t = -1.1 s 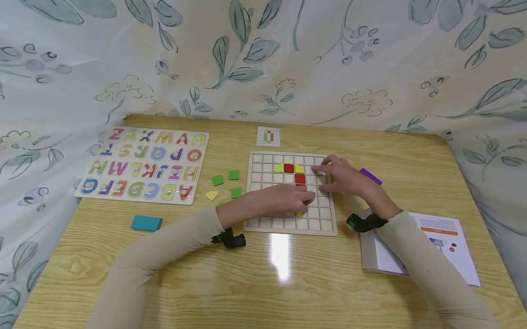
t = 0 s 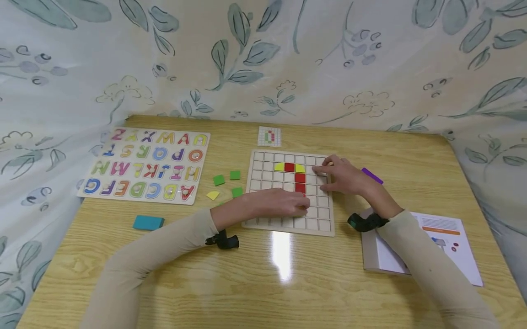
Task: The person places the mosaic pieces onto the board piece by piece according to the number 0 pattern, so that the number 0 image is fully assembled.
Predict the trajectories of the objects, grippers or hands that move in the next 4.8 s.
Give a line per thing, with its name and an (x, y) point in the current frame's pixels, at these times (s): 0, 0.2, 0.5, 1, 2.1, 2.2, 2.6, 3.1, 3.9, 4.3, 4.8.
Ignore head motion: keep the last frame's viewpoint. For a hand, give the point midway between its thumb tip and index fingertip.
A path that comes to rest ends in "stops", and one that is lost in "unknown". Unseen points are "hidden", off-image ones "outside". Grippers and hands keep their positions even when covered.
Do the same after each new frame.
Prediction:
green square tile: (220, 208) (220, 208) (220, 208) (220, 208) (222, 215) (229, 215) (278, 211) (289, 212) stops
left hand: (302, 213) (297, 216) (268, 219) (214, 205) (225, 220) (232, 221) (277, 218) (288, 217) (284, 219) (232, 208) (218, 205)

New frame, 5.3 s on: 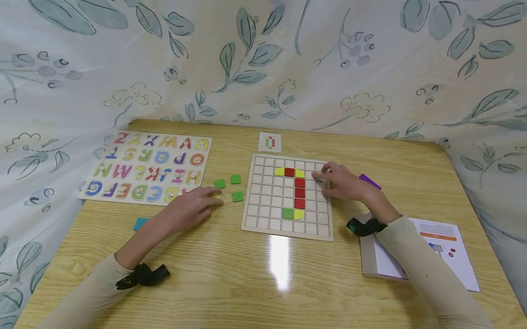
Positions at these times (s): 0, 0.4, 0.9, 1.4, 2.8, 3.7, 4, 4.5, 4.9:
yellow quarter-circle tile: (215, 199) (215, 199) (224, 199) (234, 200) (279, 211) stops
left hand: (218, 206) (216, 208) (216, 209) (239, 206) (277, 214) (278, 214) (276, 215) (256, 200) (225, 183)

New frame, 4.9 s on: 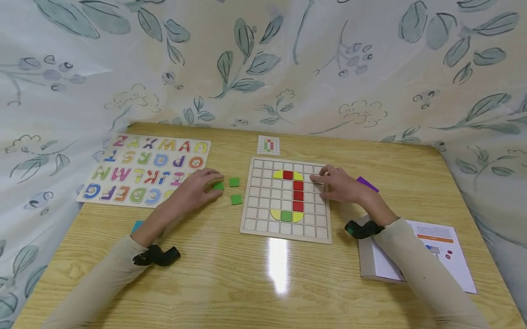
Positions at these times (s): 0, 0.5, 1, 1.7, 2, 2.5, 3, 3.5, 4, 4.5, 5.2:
green square tile: (218, 186) (218, 186) (220, 186) (277, 184) stops
left hand: (224, 186) (223, 188) (224, 188) (279, 188) (280, 187) (281, 187) (282, 185) (279, 188) (241, 202) (231, 202) (237, 183)

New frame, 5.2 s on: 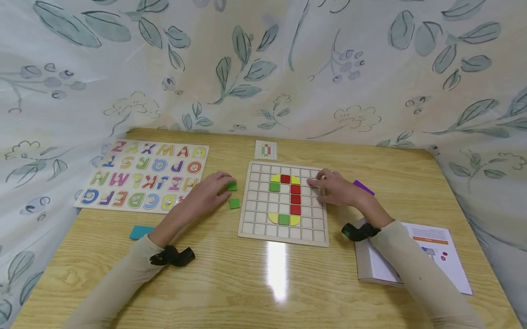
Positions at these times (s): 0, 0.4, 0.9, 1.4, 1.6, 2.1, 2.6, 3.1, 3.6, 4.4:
green square tile: (232, 186) (232, 186) (251, 189) (274, 197) stops
left hand: (235, 188) (235, 188) (252, 196) (275, 201) (275, 200) (276, 198) (269, 201) (236, 209) (235, 210) (275, 212)

